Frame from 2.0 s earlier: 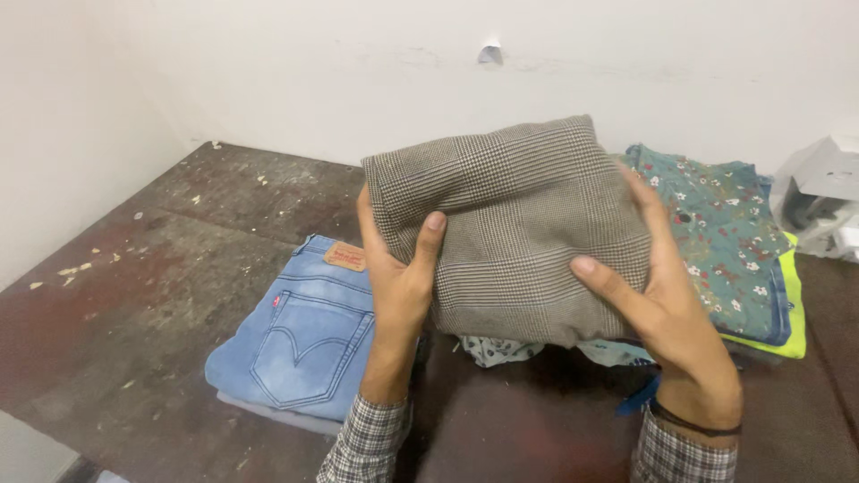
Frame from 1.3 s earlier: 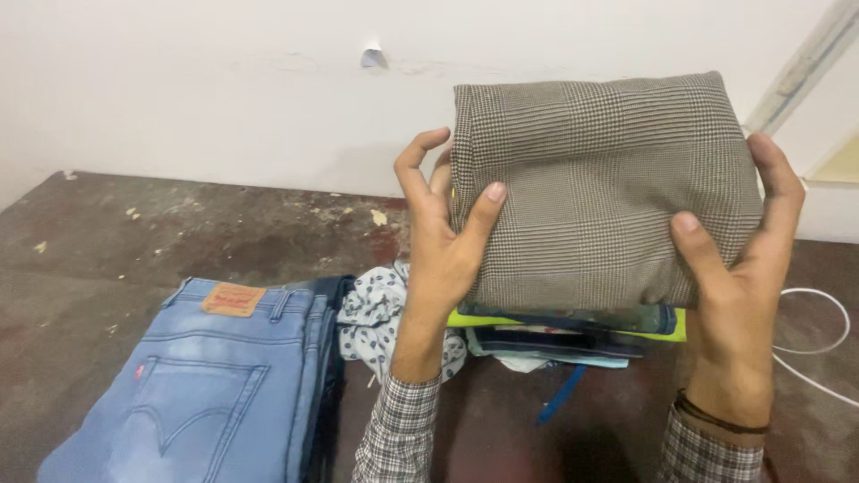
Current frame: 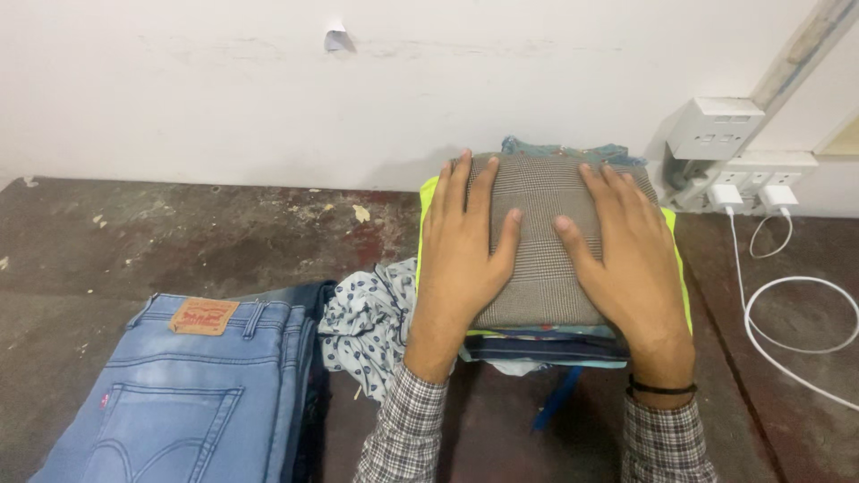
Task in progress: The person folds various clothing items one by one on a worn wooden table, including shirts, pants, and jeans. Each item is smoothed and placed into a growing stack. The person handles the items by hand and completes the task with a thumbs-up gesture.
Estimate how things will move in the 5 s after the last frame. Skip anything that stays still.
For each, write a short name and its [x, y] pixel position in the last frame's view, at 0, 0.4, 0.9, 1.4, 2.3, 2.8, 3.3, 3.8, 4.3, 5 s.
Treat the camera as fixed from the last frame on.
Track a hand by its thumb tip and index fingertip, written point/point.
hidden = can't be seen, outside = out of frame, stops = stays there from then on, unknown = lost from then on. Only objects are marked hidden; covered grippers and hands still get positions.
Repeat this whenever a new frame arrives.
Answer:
folded brown checked garment: [550, 241] [550, 238] [549, 230] [546, 200] [544, 215] [528, 215] stops
folded light blue jeans: [177, 402] [177, 402] [177, 402] [177, 402] [177, 402] [177, 402] [177, 402] [177, 402] [196, 444] [212, 420]
left hand: [517, 213]/[490, 157] [537, 222]/[515, 161] [533, 213]/[509, 170] [537, 178]/[508, 148] [528, 208]/[518, 173] [496, 231]/[490, 202] [206, 326]/[193, 294] [181, 346]/[153, 328] [160, 349]/[126, 340] [144, 365]/[106, 367]
right hand: [558, 219]/[591, 166] [561, 215]/[595, 156] [551, 209]/[571, 175] [552, 178]/[566, 153] [552, 200]/[566, 171] [529, 218]/[535, 191] [244, 326]/[235, 299] [240, 356]/[233, 330] [236, 368]/[234, 328] [255, 387]/[294, 325]

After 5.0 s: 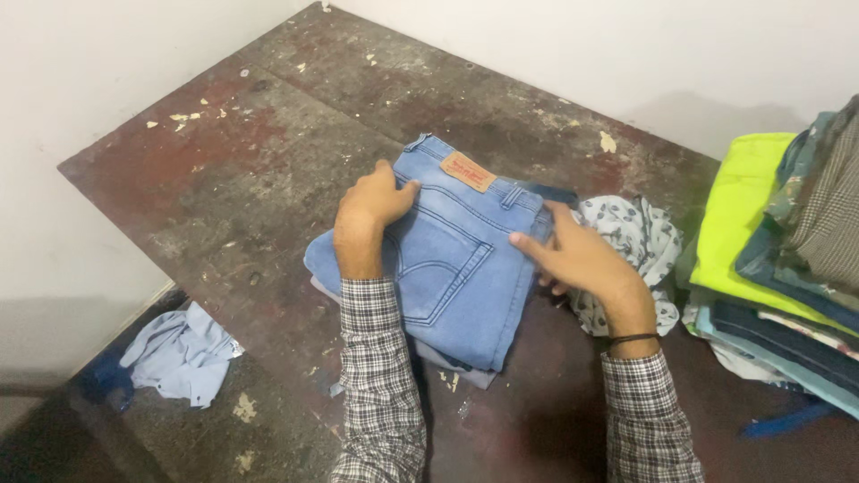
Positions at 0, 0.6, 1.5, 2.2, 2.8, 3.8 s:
folded light blue jeans: [446, 252] [443, 244] [476, 222] [577, 176] [570, 147] outside
left hand: [417, 184]/[384, 173] [409, 177]/[373, 165] [425, 154]/[398, 148] [474, 105]/[471, 71] [445, 68]/[440, 29] outside
right hand: [517, 240]/[550, 207] [494, 235]/[530, 162] [545, 208]/[600, 151] [700, 185]/[772, 101] [658, 210]/[679, 135] outside

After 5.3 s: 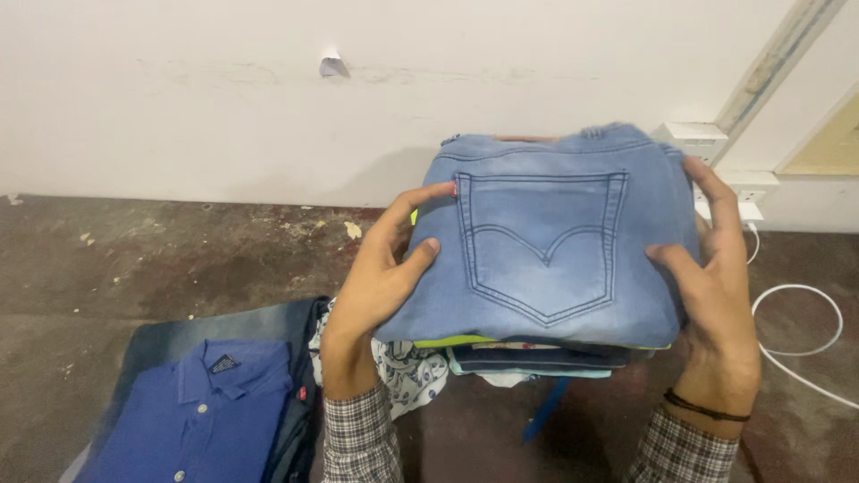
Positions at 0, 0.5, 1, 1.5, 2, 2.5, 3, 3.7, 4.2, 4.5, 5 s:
folded light blue jeans: [544, 241] [438, 257] stops
folded blue collared shirt: [199, 419] [199, 419] [199, 419] [199, 419] [199, 419] [199, 419] [199, 419] [256, 397] [249, 388] [237, 381] [196, 313]
left hand: [437, 252]/[451, 196] [423, 231]/[409, 175] [505, 236]/[491, 182] [525, 248]/[510, 189] [495, 250]/[491, 206] [261, 322]/[248, 283] [183, 344]/[159, 328] [206, 357]/[184, 337] [189, 347]/[176, 325] [170, 345]/[146, 307] [115, 313]/[63, 278]
right hand: [653, 251]/[683, 169] [623, 230]/[652, 162] [566, 222]/[578, 179] [545, 228]/[557, 180] [514, 240]/[511, 212] [295, 341]/[283, 316] [252, 389]/[249, 349] [255, 383]/[251, 352] [263, 369]/[275, 320] [261, 372]/[272, 325] [277, 358]/[283, 319]

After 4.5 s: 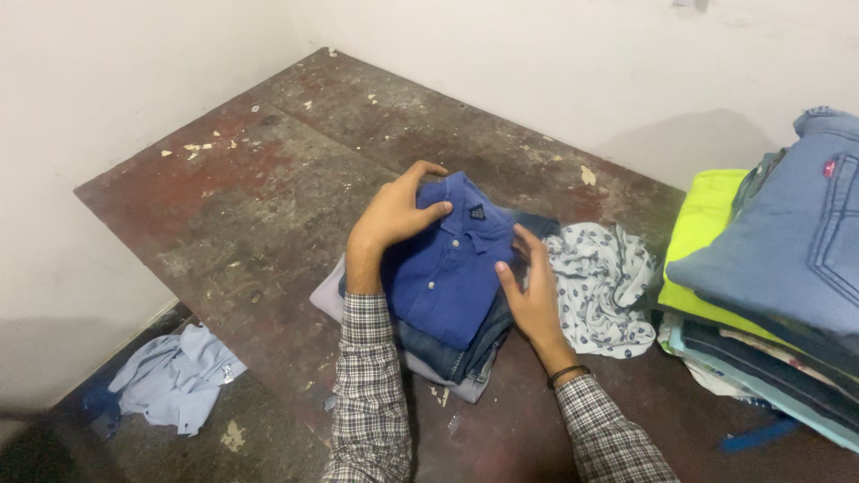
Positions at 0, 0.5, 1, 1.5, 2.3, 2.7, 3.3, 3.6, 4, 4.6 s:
folded blue collared shirt: [450, 262] [460, 191] [486, 205] [531, 209] [632, 212] [653, 208] [803, 209] outside outside outside
left hand: [448, 206]/[440, 169] [451, 161]/[432, 118] [456, 149]/[434, 110] [502, 162]/[477, 106] [550, 165]/[549, 123] [561, 164]/[544, 106] [709, 144]/[692, 47] [796, 183]/[789, 79] [785, 218]/[798, 122] outside
right hand: [498, 263]/[520, 228] [518, 258]/[527, 228] [598, 238]/[555, 220] [578, 216]/[579, 194] [704, 204]/[779, 149] [706, 214]/[821, 148] outside outside outside outside

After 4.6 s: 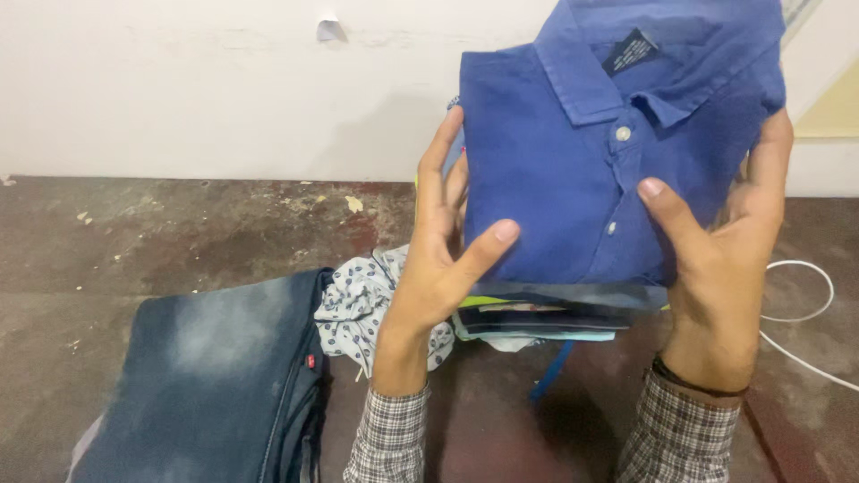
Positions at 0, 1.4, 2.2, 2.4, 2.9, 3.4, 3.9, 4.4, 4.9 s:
folded blue collared shirt: [611, 154] [547, 195] stops
folded dark faded jeans: [215, 382] [215, 382] [215, 382] [215, 382] [215, 382] [215, 382] [215, 382] [242, 377] [243, 377]
left hand: [508, 223]/[449, 121] [540, 221]/[529, 162] [533, 213]/[523, 158] [529, 215]/[521, 159] [481, 224]/[472, 180] [263, 272]/[253, 243] [166, 311]/[148, 298] [163, 333]/[127, 333] [180, 329]/[143, 337]
right hand: [632, 183]/[749, 87] [556, 202]/[572, 141] [539, 194]/[549, 140] [546, 184]/[555, 146] [498, 239]/[498, 213] [300, 336]/[286, 312] [262, 378]/[247, 357] [266, 376]/[254, 359] [271, 377]/[258, 359]

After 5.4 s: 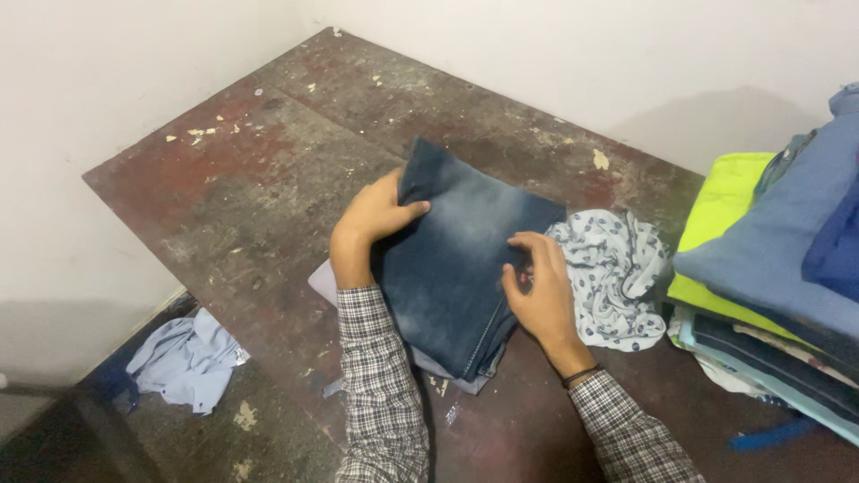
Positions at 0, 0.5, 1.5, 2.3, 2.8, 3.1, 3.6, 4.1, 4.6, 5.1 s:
folded dark faded jeans: [459, 255] [472, 186] outside outside [825, 211] stops
folded light grey trousers: [323, 282] [323, 282] [323, 282] [323, 282] [323, 282] [323, 282] [447, 281] [442, 269] [452, 257] [515, 243]
left hand: [425, 210]/[415, 179] [435, 158]/[412, 98] [627, 145]/[590, 83] outside outside [621, 140]/[619, 121] [440, 219]/[409, 199] [421, 190]/[410, 177] [417, 196]/[422, 180] [472, 153]/[471, 100]
right hand: [507, 267]/[515, 240] [544, 253]/[550, 218] outside outside outside [613, 269]/[617, 237] [482, 247]/[516, 204] [466, 229]/[480, 186] [476, 214]/[486, 170] [555, 221]/[546, 153]

